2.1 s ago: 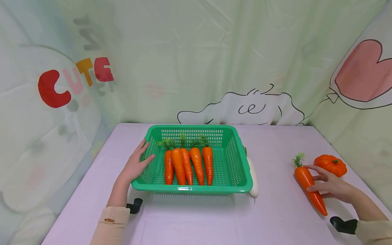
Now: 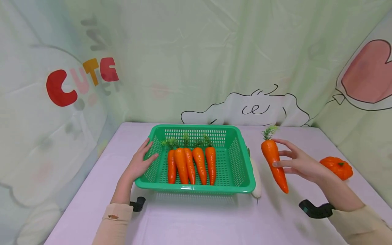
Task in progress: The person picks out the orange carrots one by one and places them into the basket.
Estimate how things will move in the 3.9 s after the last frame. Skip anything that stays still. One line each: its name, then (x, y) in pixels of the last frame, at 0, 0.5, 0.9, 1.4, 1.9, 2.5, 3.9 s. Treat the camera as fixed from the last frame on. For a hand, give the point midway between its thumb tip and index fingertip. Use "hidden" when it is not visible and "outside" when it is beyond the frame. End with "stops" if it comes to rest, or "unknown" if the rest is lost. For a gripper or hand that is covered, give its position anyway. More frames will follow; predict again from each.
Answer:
orange carrot with green top: (274, 163) (263, 156) (248, 150) (232, 144) (221, 144) (212, 148) (206, 156)
right hand: (281, 150) (270, 143) (255, 137) (239, 133) (228, 134) (220, 139) (213, 148)

